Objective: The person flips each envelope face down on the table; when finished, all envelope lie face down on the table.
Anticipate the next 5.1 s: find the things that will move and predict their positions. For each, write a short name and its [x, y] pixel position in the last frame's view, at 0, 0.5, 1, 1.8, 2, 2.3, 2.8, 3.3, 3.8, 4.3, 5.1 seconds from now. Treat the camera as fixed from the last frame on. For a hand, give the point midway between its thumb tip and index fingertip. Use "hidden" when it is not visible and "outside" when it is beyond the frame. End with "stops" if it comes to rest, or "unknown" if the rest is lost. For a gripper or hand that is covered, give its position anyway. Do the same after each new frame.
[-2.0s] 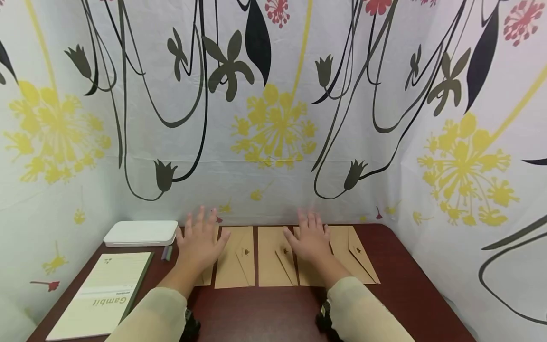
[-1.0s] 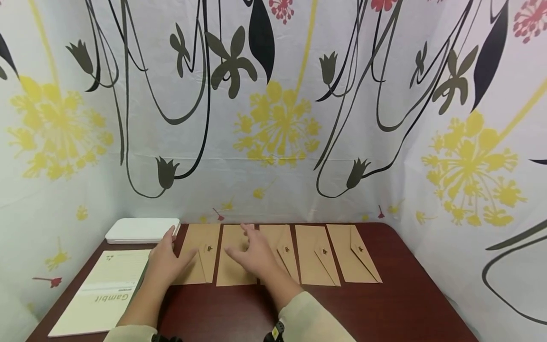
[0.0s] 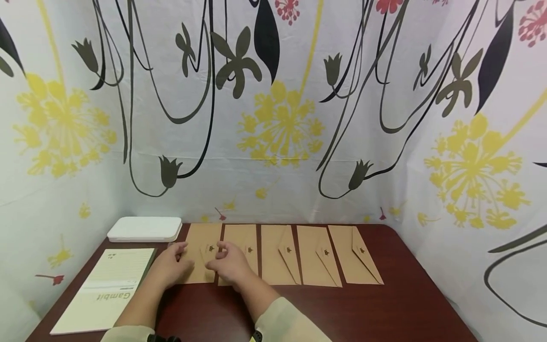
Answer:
left hand: [194, 251] [194, 251] [194, 252] [210, 244] [210, 243] [204, 241] [186, 241] [187, 251] [200, 247] [227, 238] [232, 245]
right hand: [216, 253] [219, 252] [222, 250] [212, 243] [208, 241] [204, 246] [215, 247] [220, 246] [236, 242] [270, 236] [270, 242]

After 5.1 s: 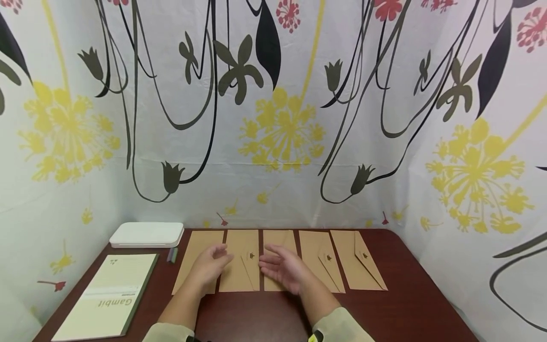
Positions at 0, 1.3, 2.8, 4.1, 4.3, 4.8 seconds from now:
left hand: [234, 249] [253, 245] [226, 256] [274, 245] stops
right hand: [272, 246] [253, 251] [267, 250] [311, 244] stops

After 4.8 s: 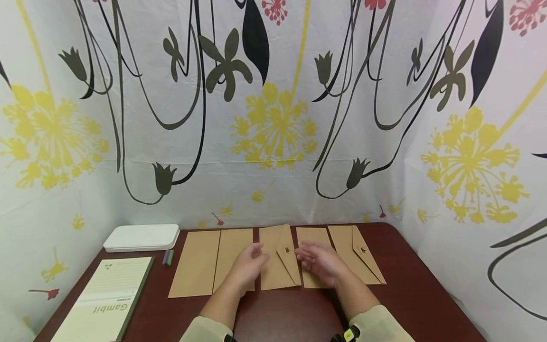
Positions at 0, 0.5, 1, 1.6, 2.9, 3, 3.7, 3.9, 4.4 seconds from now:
left hand: [271, 248] [283, 253] [286, 248] [271, 243] [273, 251] [282, 252] [313, 248] stops
right hand: [308, 245] [298, 244] [286, 247] [285, 254] [306, 243] [313, 241] [346, 244] stops

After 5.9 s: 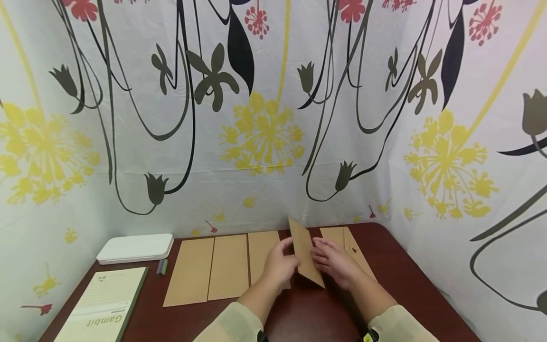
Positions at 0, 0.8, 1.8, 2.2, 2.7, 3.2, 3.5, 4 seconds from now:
brown paper envelope: [347, 255] [347, 255] [347, 255] [346, 254] [345, 250] [340, 249] [337, 248] [341, 254]
left hand: [303, 249] [301, 258] [349, 263] [350, 264] [354, 264] [357, 255] [354, 253] [345, 254]
right hand: [319, 241] [327, 241] [377, 243] [374, 245] [363, 244] [352, 243] [348, 244] [351, 249]

